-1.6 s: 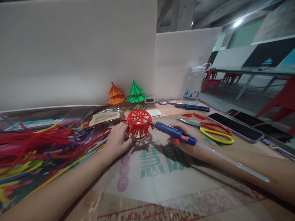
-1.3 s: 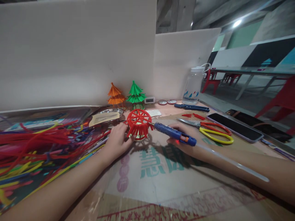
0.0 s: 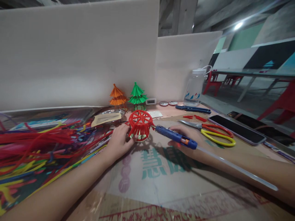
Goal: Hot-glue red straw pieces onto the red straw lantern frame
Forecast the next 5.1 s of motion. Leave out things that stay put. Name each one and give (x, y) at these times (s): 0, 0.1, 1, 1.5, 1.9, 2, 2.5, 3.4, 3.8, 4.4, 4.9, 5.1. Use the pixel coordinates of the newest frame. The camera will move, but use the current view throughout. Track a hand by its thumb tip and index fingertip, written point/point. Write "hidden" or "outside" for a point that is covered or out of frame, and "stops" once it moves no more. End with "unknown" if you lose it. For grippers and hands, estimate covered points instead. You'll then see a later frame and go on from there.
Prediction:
blue hot glue gun: (175, 137) (175, 137) (176, 137) (177, 138) (167, 105) (162, 105) stops
short red straw piece: hidden hidden hidden hidden hidden hidden hidden hidden hidden (124, 126) (147, 148) (147, 142)
left hand: (136, 135)/(134, 132) (136, 135)/(134, 132) (136, 135)/(134, 132) (137, 135)/(135, 131) (139, 136)/(138, 133) (139, 136)/(139, 132) (139, 137)/(139, 130) (139, 137)/(139, 129) (139, 137)/(140, 130) (117, 125)/(121, 127) (143, 149)/(143, 149) (142, 146)/(142, 144)
right hand: (170, 142)/(167, 133) (170, 143)/(167, 133) (169, 142)/(167, 132) (170, 143)/(168, 133) (163, 111)/(167, 113) (157, 109)/(161, 109) (164, 114)/(166, 107) (148, 129)/(153, 136) (148, 129)/(153, 136) (157, 129)/(158, 132) (151, 148)/(151, 152) (154, 145)/(153, 148)

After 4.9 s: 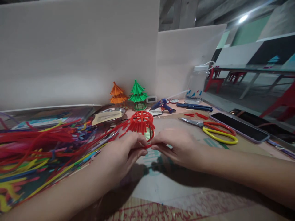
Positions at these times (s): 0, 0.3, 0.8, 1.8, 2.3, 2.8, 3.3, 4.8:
short red straw piece: (148, 146) (148, 141) (150, 148) (155, 126) (157, 127) (157, 127) hidden hidden
left hand: (144, 147)/(144, 148) (143, 145)/(143, 142) (143, 150)/(141, 157) (139, 137)/(139, 128) (141, 139)/(140, 133) (141, 140)/(141, 132) (140, 139)/(141, 131) (138, 139)/(141, 132)
right hand: (152, 147)/(151, 150) (154, 143)/(153, 146) (152, 150)/(156, 153) (158, 128)/(160, 132) (161, 133)/(164, 137) (160, 134)/(163, 138) (158, 125)/(164, 128) (151, 138)/(153, 138)

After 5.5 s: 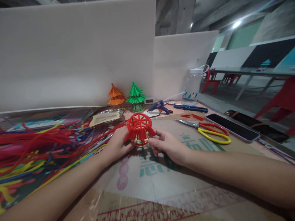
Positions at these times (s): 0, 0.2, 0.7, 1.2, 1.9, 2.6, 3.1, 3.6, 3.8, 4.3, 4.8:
blue hot glue gun: (159, 106) (159, 106) (159, 106) (159, 106) (159, 106) (158, 106) (174, 101) (174, 132) (173, 131) (172, 133) (170, 135)
left hand: (136, 139)/(138, 132) (137, 139)/(138, 131) (135, 141)/(134, 128) (124, 132)/(121, 135) (125, 133)/(129, 132) (138, 139)/(138, 131) (136, 136)/(136, 130) (133, 134)/(132, 130) stops
right hand: (146, 139)/(148, 139) (149, 136)/(150, 141) (159, 118)/(160, 128) (156, 127)/(155, 128) (162, 121)/(162, 120) (159, 112)/(162, 109) (167, 108)/(167, 110) (166, 140)/(169, 137) (165, 139)/(166, 133) (165, 140)/(165, 132) (164, 142)/(163, 134)

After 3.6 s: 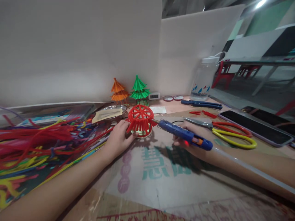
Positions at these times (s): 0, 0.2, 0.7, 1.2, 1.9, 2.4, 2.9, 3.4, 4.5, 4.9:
blue hot glue gun: (184, 134) (182, 133) (181, 135) (180, 137) (179, 138) (179, 139) (178, 139) (178, 139) (185, 130) (185, 102)
right hand: (173, 140)/(176, 137) (172, 139)/(172, 132) (171, 140)/(171, 131) (170, 142)/(169, 133) (170, 144)/(167, 133) (171, 144)/(166, 133) (171, 144)/(167, 134) (170, 144)/(166, 133) (173, 138)/(175, 129) (178, 105)/(176, 111)

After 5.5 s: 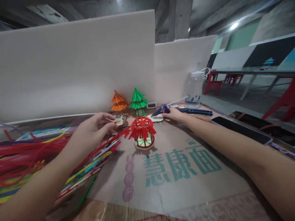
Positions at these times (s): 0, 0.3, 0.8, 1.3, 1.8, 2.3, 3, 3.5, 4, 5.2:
short red straw piece: hidden (130, 129) (148, 149) (149, 152) (149, 154) (156, 132) (157, 132) (156, 134) hidden hidden
left hand: (117, 124)/(115, 122) (130, 133)/(130, 125) (143, 149)/(150, 147) (145, 157)/(153, 157) (145, 151)/(146, 156) (136, 151)/(134, 148) (142, 144)/(141, 137) (141, 145)/(142, 138) (143, 145)/(143, 137) (143, 145)/(144, 136)
right hand: (162, 115)/(165, 114) (171, 117)/(171, 110) (148, 153)/(150, 157) (150, 162)/(154, 167) (149, 159)/(155, 166) (158, 138)/(160, 148) (158, 139)/(165, 147) (158, 139)/(163, 146) (156, 140)/(159, 137) (154, 141)/(151, 131)

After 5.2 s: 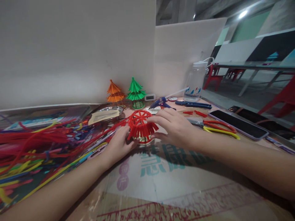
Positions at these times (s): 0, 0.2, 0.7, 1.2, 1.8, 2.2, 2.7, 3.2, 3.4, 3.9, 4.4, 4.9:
red straw lantern frame: (141, 126) (141, 126) (142, 126) (141, 126) (138, 123) (135, 122) (134, 120) (137, 123) (138, 123) (136, 121) (140, 123) (138, 122)
left hand: (140, 137)/(141, 128) (140, 138)/(140, 129) (137, 135)/(139, 129) (138, 135)/(139, 128) (135, 132)/(134, 130) (134, 130)/(132, 129) (134, 129)/(133, 129) (134, 132)/(137, 124) (135, 132)/(137, 127) (134, 130)/(133, 129) (134, 133)/(136, 124) (135, 131)/(137, 126)
right hand: (151, 132)/(147, 123) (151, 133)/(147, 124) (164, 116)/(159, 116) (163, 119)/(159, 114) (163, 132)/(159, 134) (178, 159)/(167, 160) (157, 141)/(159, 145) (154, 116)/(150, 104) (149, 119)/(145, 114) (201, 48)/(198, 65) (158, 107)/(161, 113) (156, 127)/(154, 126)

